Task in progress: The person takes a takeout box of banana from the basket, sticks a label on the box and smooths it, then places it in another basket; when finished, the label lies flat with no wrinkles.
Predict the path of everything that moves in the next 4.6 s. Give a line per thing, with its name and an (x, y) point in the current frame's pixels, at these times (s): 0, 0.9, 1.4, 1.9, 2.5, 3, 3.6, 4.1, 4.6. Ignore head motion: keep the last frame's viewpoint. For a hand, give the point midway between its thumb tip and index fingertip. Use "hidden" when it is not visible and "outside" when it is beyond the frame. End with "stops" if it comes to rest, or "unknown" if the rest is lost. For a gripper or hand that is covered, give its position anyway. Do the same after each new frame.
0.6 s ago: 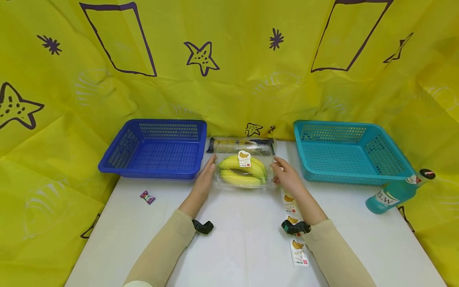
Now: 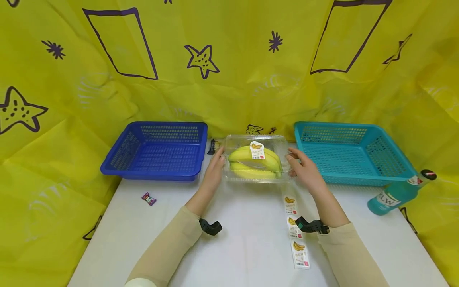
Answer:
clear plastic box of bananas with a label: (256, 159) (291, 146) (316, 138) (333, 137) (336, 145) (336, 150) stops
left hand: (227, 150) (262, 134) (289, 126) (309, 130) (320, 141) (324, 144) (327, 145) (336, 152) (333, 161)
right hand: (291, 151) (329, 135) (351, 123) (372, 124) (384, 133) (389, 141) (387, 146) (382, 145) (377, 145)

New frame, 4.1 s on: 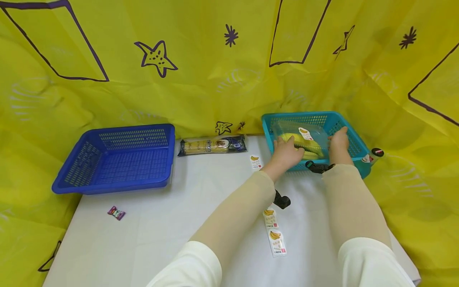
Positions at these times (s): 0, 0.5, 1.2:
left hand: (301, 141) (300, 150) (295, 150)

